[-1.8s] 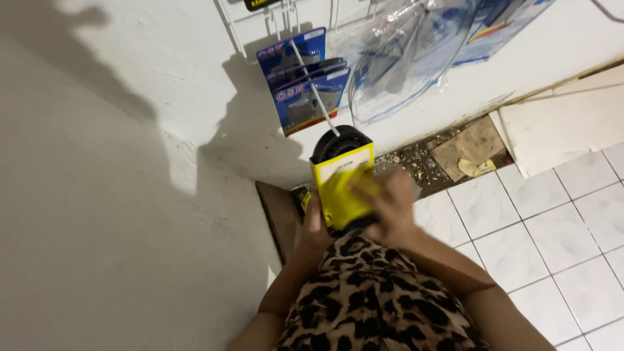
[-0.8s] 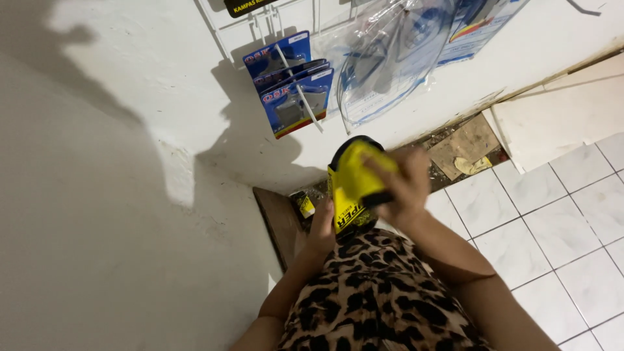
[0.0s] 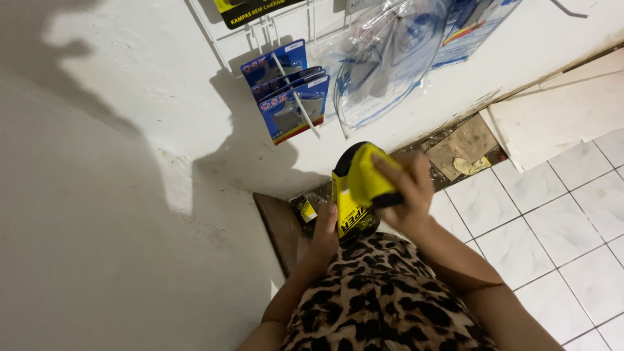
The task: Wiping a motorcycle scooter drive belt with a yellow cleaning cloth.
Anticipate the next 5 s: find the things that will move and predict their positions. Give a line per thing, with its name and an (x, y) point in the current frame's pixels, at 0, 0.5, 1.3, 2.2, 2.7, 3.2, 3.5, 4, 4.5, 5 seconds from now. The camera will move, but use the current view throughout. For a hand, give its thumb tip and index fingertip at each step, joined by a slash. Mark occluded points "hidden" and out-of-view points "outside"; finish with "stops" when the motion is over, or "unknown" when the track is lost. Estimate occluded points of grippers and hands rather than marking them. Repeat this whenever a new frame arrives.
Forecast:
black drive belt in yellow sleeve: (357, 192) (351, 187) (342, 185) (346, 186) (338, 187) (340, 192) (345, 186) (356, 193) (349, 192) (353, 189)
yellow cleaning cloth: (374, 175) (344, 209) (337, 207) (343, 182) (348, 177) (358, 157) (338, 202) (364, 179) (367, 174) (350, 211)
left hand: (329, 208)/(343, 202) (332, 208)/(341, 190) (329, 209)/(340, 198) (328, 211)/(335, 191) (325, 212)/(327, 194) (314, 213)/(327, 199) (323, 210)/(337, 193) (336, 213)/(345, 195) (349, 213)/(351, 194) (323, 211)/(344, 205)
right hand: (376, 205)/(370, 160) (353, 231)/(342, 187) (347, 227)/(339, 184) (349, 206)/(338, 165) (348, 197)/(340, 161) (357, 189)/(351, 145) (350, 219)/(336, 182) (362, 214)/(357, 167) (369, 199)/(366, 154) (358, 229)/(351, 190)

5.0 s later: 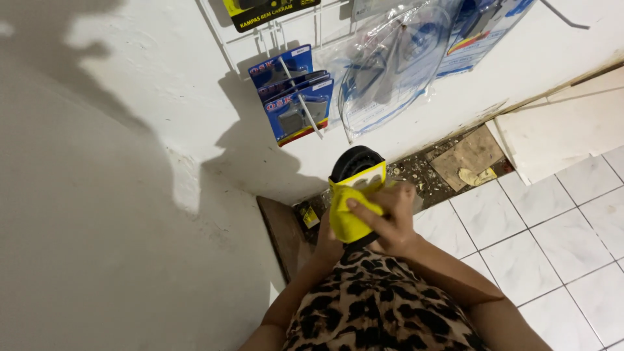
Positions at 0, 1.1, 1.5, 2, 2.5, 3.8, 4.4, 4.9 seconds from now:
black drive belt in yellow sleeve: (357, 193) (356, 189) (354, 186) (358, 192) (366, 192) (356, 195) (348, 192) (341, 190)
yellow cleaning cloth: (353, 214) (358, 218) (361, 206) (390, 174) (361, 216) (373, 207) (381, 196) (381, 216)
left hand: (327, 214)/(348, 209) (325, 211)/(342, 203) (351, 224)/(349, 197) (354, 228)/(345, 201) (334, 213)/(355, 214) (317, 210)/(341, 203) (311, 201)/(337, 195) (309, 199)/(333, 193)
right hand: (360, 233)/(354, 194) (363, 232)/(359, 196) (368, 223)/(362, 192) (385, 206)/(385, 163) (370, 234)/(354, 195) (383, 232)/(373, 189) (392, 227)/(373, 186) (391, 242)/(372, 202)

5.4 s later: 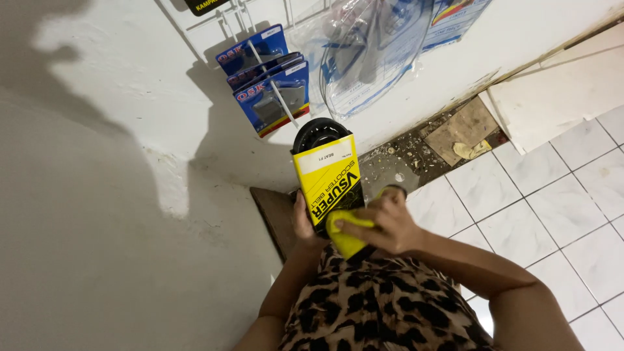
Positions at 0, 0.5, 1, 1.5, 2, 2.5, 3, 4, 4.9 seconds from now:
black drive belt in yellow sleeve: (329, 178) (338, 179) (343, 180) (347, 184) (351, 182) (350, 179) (354, 183) stops
yellow cleaning cloth: (350, 233) (372, 192) (378, 173) (379, 176) (361, 198) (345, 222) (345, 215) (347, 205) (340, 213)
left hand: (298, 192)/(322, 188) (314, 201)/(327, 184) (342, 212)/(325, 191) (334, 208)/(334, 188) (323, 208)/(333, 193) (339, 220)/(333, 192) (319, 201)/(340, 208) (330, 204)/(346, 195) (328, 203)/(349, 204)
right hand: (358, 239)/(343, 218) (381, 223)/(362, 180) (377, 210)/(367, 166) (381, 202)/(371, 164) (373, 224)/(357, 183) (364, 236)/(338, 203) (360, 230)/(340, 202) (372, 225)/(340, 187) (360, 234)/(333, 195)

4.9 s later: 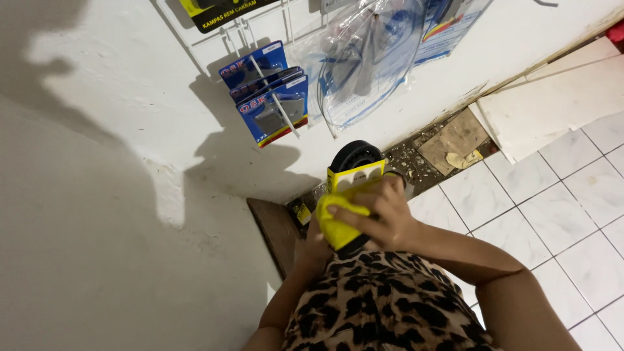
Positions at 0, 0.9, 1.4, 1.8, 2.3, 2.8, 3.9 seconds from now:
black drive belt in yellow sleeve: (355, 193) (353, 193) (348, 194) (342, 189) (332, 186) (333, 187) (359, 199)
yellow cleaning cloth: (340, 221) (378, 176) (387, 172) (380, 185) (374, 209) (413, 172) (385, 211)
left hand: (327, 211)/(348, 212) (328, 214)/(339, 206) (323, 217)/(331, 202) (344, 223)/(325, 197) (344, 221)/(320, 193) (303, 196)/(336, 174) (352, 215)/(341, 175)
right hand: (361, 242)/(333, 203) (378, 209)/(370, 166) (386, 198)/(380, 159) (382, 215)/(374, 176) (383, 234)/(368, 196) (407, 190)/(411, 156) (394, 239)/(375, 195)

